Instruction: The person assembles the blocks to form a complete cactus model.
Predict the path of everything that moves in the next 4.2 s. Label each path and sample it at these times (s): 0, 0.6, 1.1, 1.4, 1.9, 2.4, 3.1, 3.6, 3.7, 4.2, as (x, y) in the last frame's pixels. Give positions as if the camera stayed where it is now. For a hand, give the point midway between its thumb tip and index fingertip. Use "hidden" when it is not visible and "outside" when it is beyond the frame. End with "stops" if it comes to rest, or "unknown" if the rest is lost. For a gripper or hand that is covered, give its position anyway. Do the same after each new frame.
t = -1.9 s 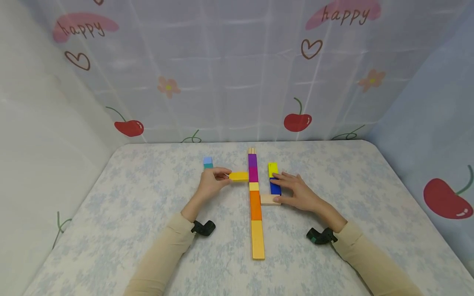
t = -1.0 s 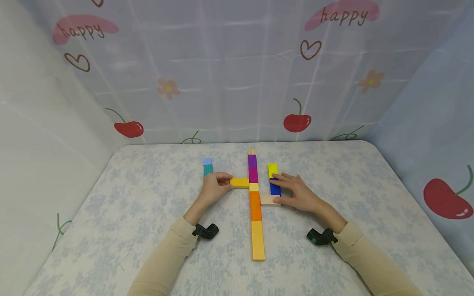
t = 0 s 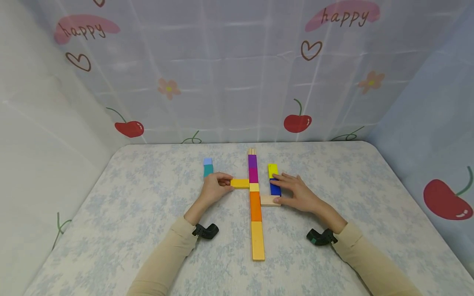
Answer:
teal rectangular block: (208, 170) (208, 170) (208, 170) (208, 171) (209, 172) (210, 172) (210, 173) (211, 171) (213, 169) (229, 167)
left hand: (235, 183) (231, 171) (210, 167) (209, 170) (210, 172) (210, 172) (209, 172) (211, 170) (213, 168) (229, 166)

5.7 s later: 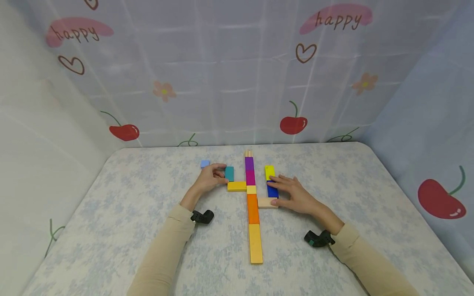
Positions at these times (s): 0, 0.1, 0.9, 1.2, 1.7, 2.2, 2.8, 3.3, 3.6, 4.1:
left hand: (230, 173) (230, 173) (230, 174) (230, 174) (229, 171) (206, 157) (205, 162) stops

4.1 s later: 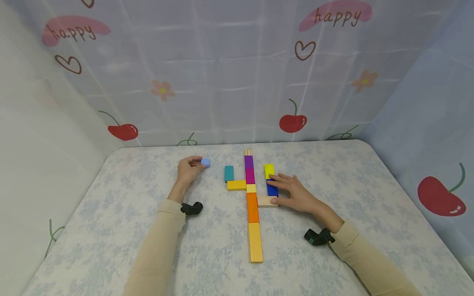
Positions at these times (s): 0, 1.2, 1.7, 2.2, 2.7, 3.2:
small light blue cube: (206, 162) (229, 161) (229, 161) (229, 162) (229, 162) hidden
left hand: (206, 161) (229, 160) stops

